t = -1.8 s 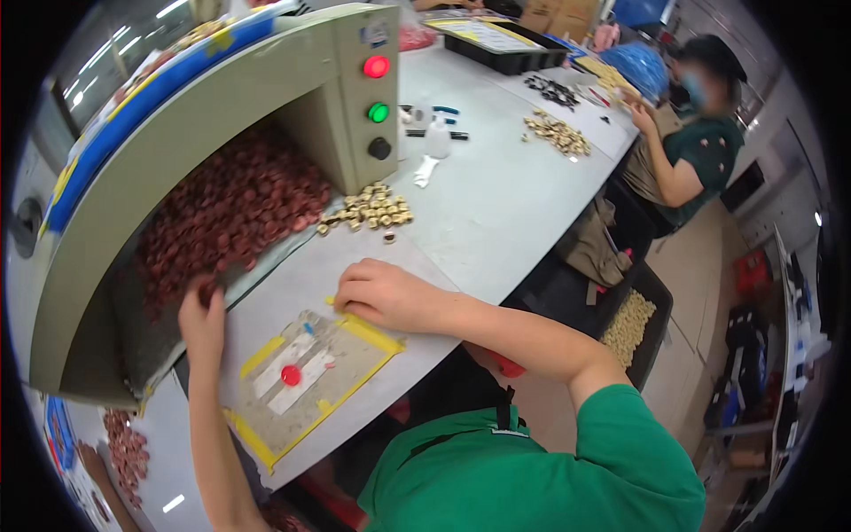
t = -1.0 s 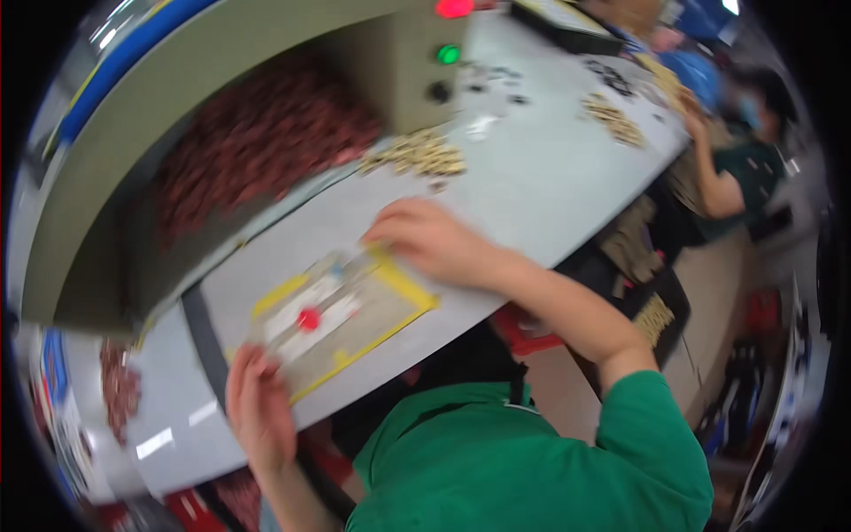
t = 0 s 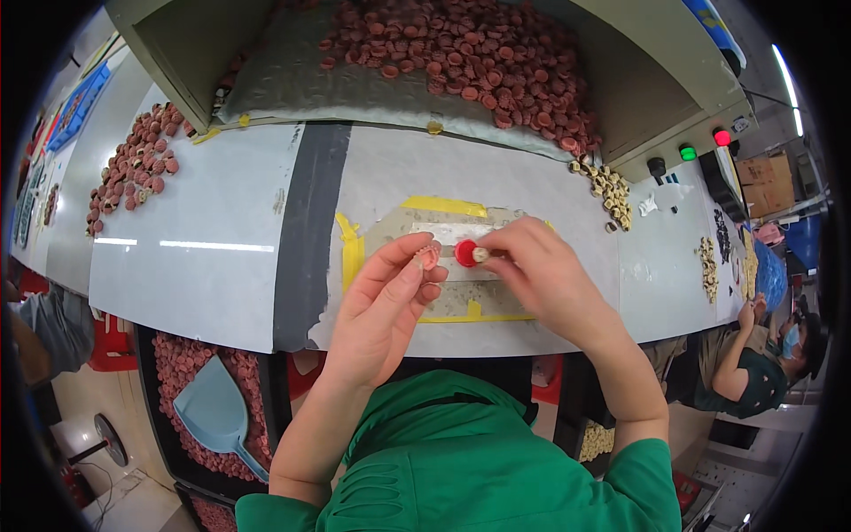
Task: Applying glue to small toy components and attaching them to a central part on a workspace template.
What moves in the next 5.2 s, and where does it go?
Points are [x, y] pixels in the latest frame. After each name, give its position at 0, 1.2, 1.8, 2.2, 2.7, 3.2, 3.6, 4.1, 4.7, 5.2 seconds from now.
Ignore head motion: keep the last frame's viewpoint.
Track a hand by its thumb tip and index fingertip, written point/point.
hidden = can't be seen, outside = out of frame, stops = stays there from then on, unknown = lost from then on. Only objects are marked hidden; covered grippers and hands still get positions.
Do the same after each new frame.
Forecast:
translucent white glue bottle: [669, 196] [669, 196] [669, 196] [669, 196] [669, 196] [669, 196] [669, 196] [669, 196] [669, 196] [798, 382]
reddish-pink toy cap: [427, 257] [745, 322] [763, 334] [771, 336] [782, 379] [792, 392] [789, 385] [779, 392] hidden hidden
small gold and black toy part: [480, 254] [748, 323] [763, 337] [771, 338] [782, 380] [792, 393] [789, 385] [779, 392] hidden hidden
left hand: [412, 268]/[427, 238] [746, 330]/[744, 312] [760, 344]/[762, 328] [768, 343]/[768, 328] [785, 378]/[784, 352] [794, 391]/[792, 379] [791, 382]/[790, 372] [778, 394]/[780, 389] [793, 423]/[797, 418] [795, 407]/[797, 402]
right hand: [498, 261]/[500, 244] [751, 328]/[750, 318] [761, 343]/[768, 332] [767, 346]/[779, 337] [779, 387]/[786, 377] [792, 395]/[795, 389] [789, 386]/[791, 381] [783, 395]/[784, 388] [790, 433]/[789, 433] [796, 386]/[798, 381]

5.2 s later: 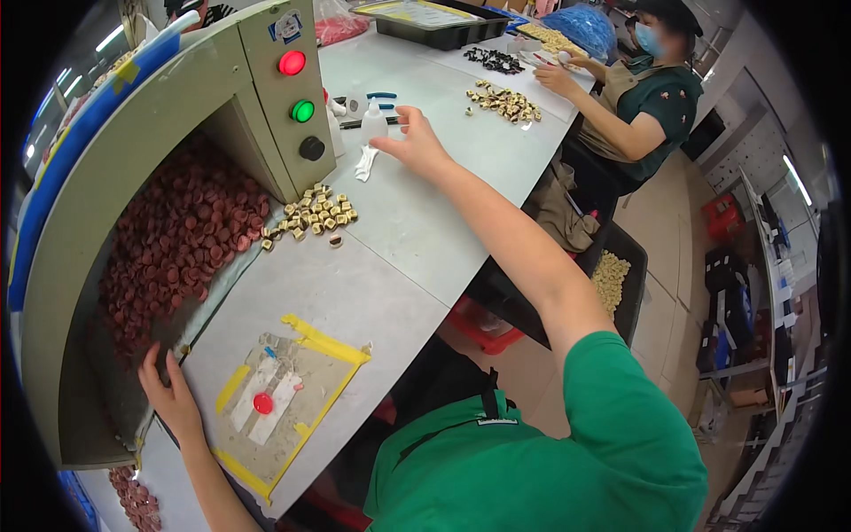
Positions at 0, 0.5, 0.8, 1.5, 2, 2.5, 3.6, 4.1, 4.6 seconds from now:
translucent white glue bottle: [375, 126] [383, 136] [325, 267] [214, 428] [201, 447] [195, 457] [255, 304] [257, 182] [258, 197]
left hand: [174, 359]/[163, 345] [177, 369]/[167, 356] [177, 366]/[169, 355] [151, 394]/[146, 383] [147, 393]/[141, 383] unknown
right hand: [375, 142]/[401, 111] [376, 131]/[381, 133] [330, 283]/[315, 253] [233, 436]/[203, 421] [216, 449]/[187, 440] [209, 459]/[182, 453] [249, 321]/[257, 292] [261, 199]/[270, 177] [257, 297]/[253, 290]

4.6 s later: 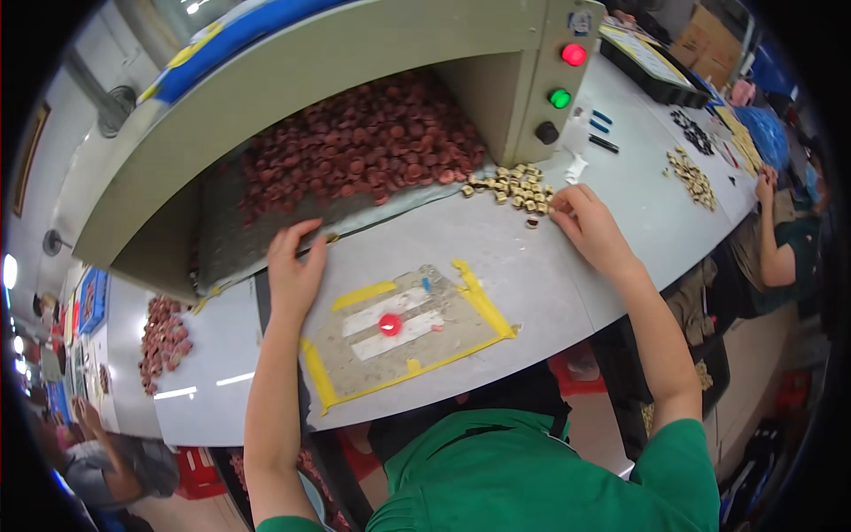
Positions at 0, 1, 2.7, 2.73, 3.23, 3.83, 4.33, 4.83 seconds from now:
reddish-pink toy cap: hidden [351, 354] [353, 361] [351, 362] [374, 374] [404, 381] [412, 390] hidden
small gold and black toy part: [551, 209] [501, 278] [354, 364] [359, 362] [382, 377] [401, 384] [406, 391] hidden
left hand: [325, 243]/[321, 227] [356, 362]/[354, 332] [349, 372]/[353, 349] [352, 374]/[352, 350] [374, 385]/[362, 348] [390, 386]/[400, 344] [398, 387]/[398, 351] [190, 346]/[184, 336]
right hand: [560, 214]/[563, 207] [517, 282]/[511, 272] [372, 366]/[356, 353] [372, 368]/[355, 354] [389, 389]/[373, 364] [407, 401]/[384, 379] [431, 391]/[407, 377] [536, 228]/[528, 207]

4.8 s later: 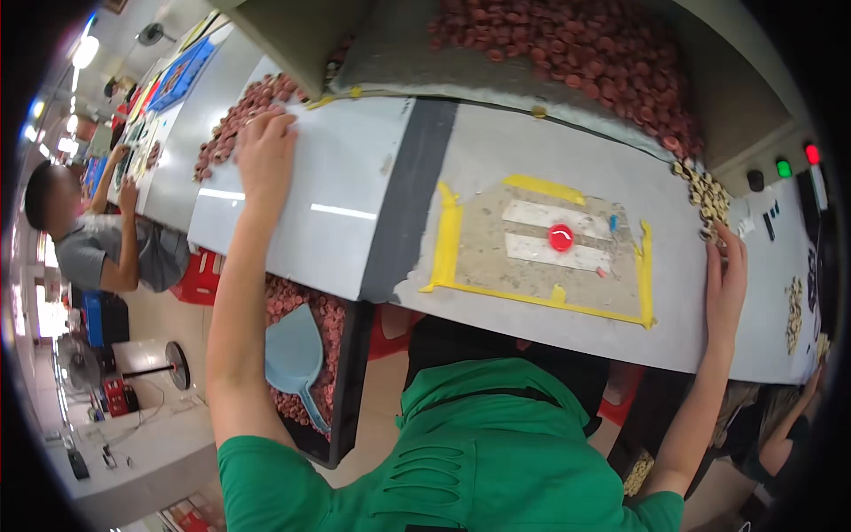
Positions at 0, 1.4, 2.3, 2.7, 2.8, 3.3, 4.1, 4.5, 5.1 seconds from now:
reddish-pink toy cap: hidden [535, 267] [533, 254] [548, 261] [550, 268] [568, 294] [592, 333] hidden hidden
small gold and black toy part: [706, 235] [672, 269] [562, 239] [557, 265] [558, 275] [587, 321] [585, 329] hidden hidden
left hand: [299, 132]/[298, 118] [518, 268]/[537, 239] [516, 257]/[535, 237] [538, 272]/[549, 251] [539, 279]/[549, 255] [579, 324]/[580, 251] [590, 315]/[601, 280] [428, 235]/[429, 214] [499, 112]/[501, 84]
right hand: [718, 247]/[722, 224] [680, 283]/[681, 265] [583, 253]/[576, 233] [564, 281]/[564, 253] [563, 288]/[568, 259] [561, 335]/[575, 306] [596, 338]/[596, 317] [678, 309]/[683, 287] [690, 281]/[697, 267]

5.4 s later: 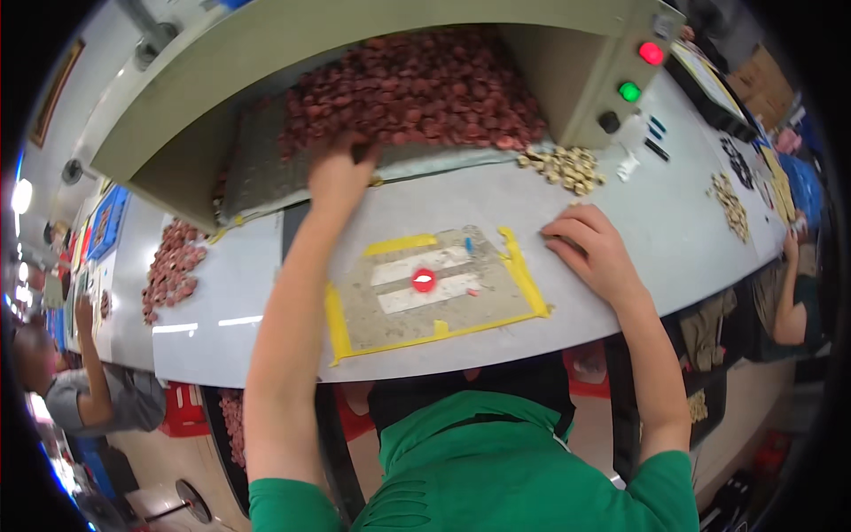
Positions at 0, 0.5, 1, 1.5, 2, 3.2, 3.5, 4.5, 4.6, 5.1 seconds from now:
reddish-pink toy cap: hidden [332, 175] [395, 302] [385, 297] [384, 295] [429, 328] [459, 318] hidden hidden hidden
small gold and black toy part: [547, 235] [545, 237] [544, 238] [526, 242] [426, 279] [436, 326] [451, 319] hidden hidden hidden
small gold and black toy part: hidden hidden hidden hidden hidden hidden hidden [569, 200] [567, 201] [560, 216]
left hand: [379, 150]/[362, 142] [329, 179]/[332, 164] [381, 310]/[388, 284] [369, 302]/[384, 278] [370, 303]/[382, 279] [436, 320]/[426, 273] [443, 314]/[457, 279] [238, 240]/[234, 224] [286, 209]/[283, 191] [377, 140]/[364, 138]
right hand: [560, 245]/[557, 230] [561, 242]/[553, 230] [555, 246]/[552, 233] [540, 247]/[531, 236] [444, 281]/[432, 269] [441, 341]/[428, 317] [464, 328]/[450, 306] [571, 218]/[574, 202] [569, 215]/[572, 202] [554, 244]/[558, 240]

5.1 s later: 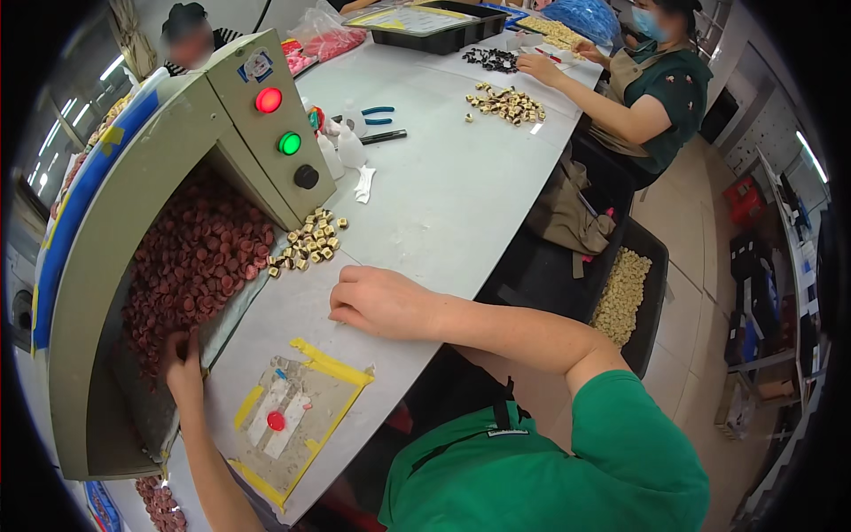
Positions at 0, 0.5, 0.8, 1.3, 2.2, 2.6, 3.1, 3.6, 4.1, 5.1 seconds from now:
reddish-pink toy cap: [182, 346] [174, 418] [229, 452] [268, 455] [272, 451] [284, 462] [318, 434] [329, 430] [328, 427] hidden
small gold and black toy part: [334, 294] [336, 315] [338, 327] [276, 431] [275, 448] [289, 460] [323, 433] [326, 434] [325, 429] hidden
left hand: [194, 336]/[187, 340] [180, 414]/[177, 406] [229, 462]/[223, 440] [268, 467]/[259, 443] [278, 460]/[270, 442] [296, 465]/[281, 453] [300, 451]/[277, 416] [314, 437]/[309, 403] [316, 432]/[312, 405] [202, 419]/[188, 403]
right hand: [343, 322]/[347, 314] [355, 329]/[343, 325] [348, 324]/[339, 319] [291, 424]/[275, 423] [287, 450]/[267, 445] [297, 467]/[277, 458] [332, 446]/[312, 436] [339, 433]/[315, 426] [339, 429]/[322, 425] [336, 289]/[318, 280]

